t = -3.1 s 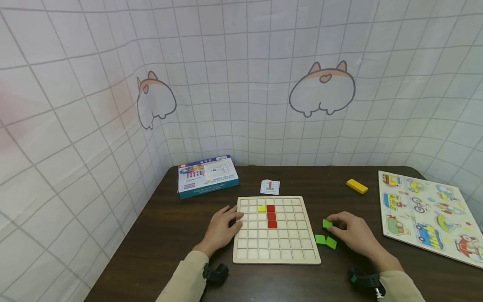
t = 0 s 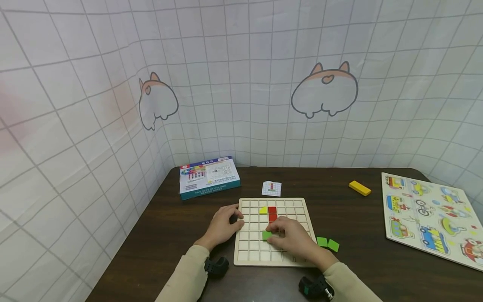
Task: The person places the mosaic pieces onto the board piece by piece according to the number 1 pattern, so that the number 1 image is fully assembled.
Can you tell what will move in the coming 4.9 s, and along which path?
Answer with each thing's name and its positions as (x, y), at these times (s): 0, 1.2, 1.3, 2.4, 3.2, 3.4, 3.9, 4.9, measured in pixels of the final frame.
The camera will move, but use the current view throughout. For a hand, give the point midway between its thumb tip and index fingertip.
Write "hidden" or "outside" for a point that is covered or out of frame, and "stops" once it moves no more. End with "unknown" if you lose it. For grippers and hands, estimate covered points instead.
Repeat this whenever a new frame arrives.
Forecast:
green square mosaic tile: (322, 242) (322, 242) (322, 242) (322, 242) (322, 242) (322, 242) (321, 241) (318, 228)
right hand: (265, 233) (262, 231) (262, 231) (298, 223) (314, 228) (315, 233) (316, 236) (315, 226)

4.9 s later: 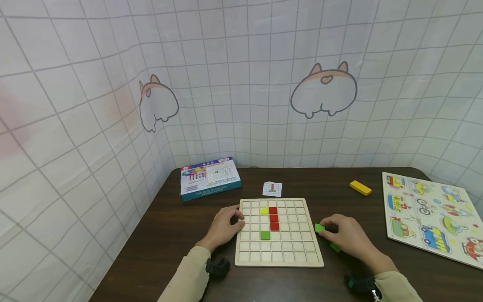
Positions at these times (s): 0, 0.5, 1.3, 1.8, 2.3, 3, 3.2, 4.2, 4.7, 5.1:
green square mosaic tile: (319, 228) (307, 228) (290, 232) (281, 233) (277, 233) stops
right hand: (315, 226) (302, 226) (286, 229) (277, 230) (274, 231) (272, 232) (272, 232) (284, 225) (301, 222) (316, 220)

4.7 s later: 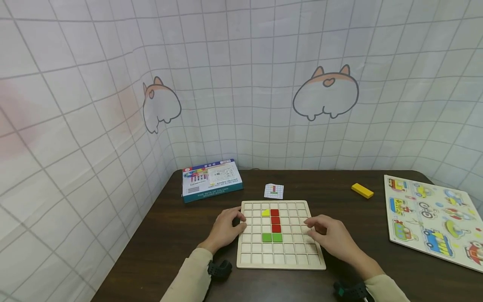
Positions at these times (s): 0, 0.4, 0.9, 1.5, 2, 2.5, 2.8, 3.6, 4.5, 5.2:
green square mosaic tile: (340, 248) (340, 248) (340, 248) (340, 248) (339, 249) (336, 245) (333, 242) (318, 235) (304, 233) (289, 232)
right hand: (302, 224) (317, 222) (330, 225) (336, 238) (335, 245) (332, 243) (329, 241) (313, 232) (299, 233) (285, 230)

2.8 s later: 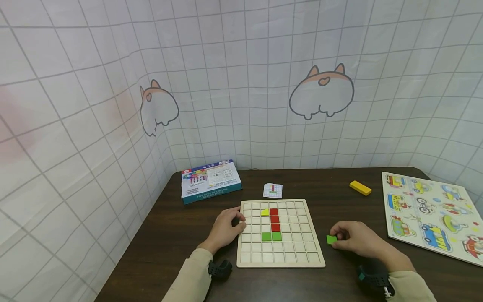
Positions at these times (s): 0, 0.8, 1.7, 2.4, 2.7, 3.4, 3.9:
green square mosaic tile: (331, 240) (317, 233) (302, 232) (288, 231) (286, 234) stops
right hand: (328, 238) (312, 230) (298, 231) (284, 229) stops

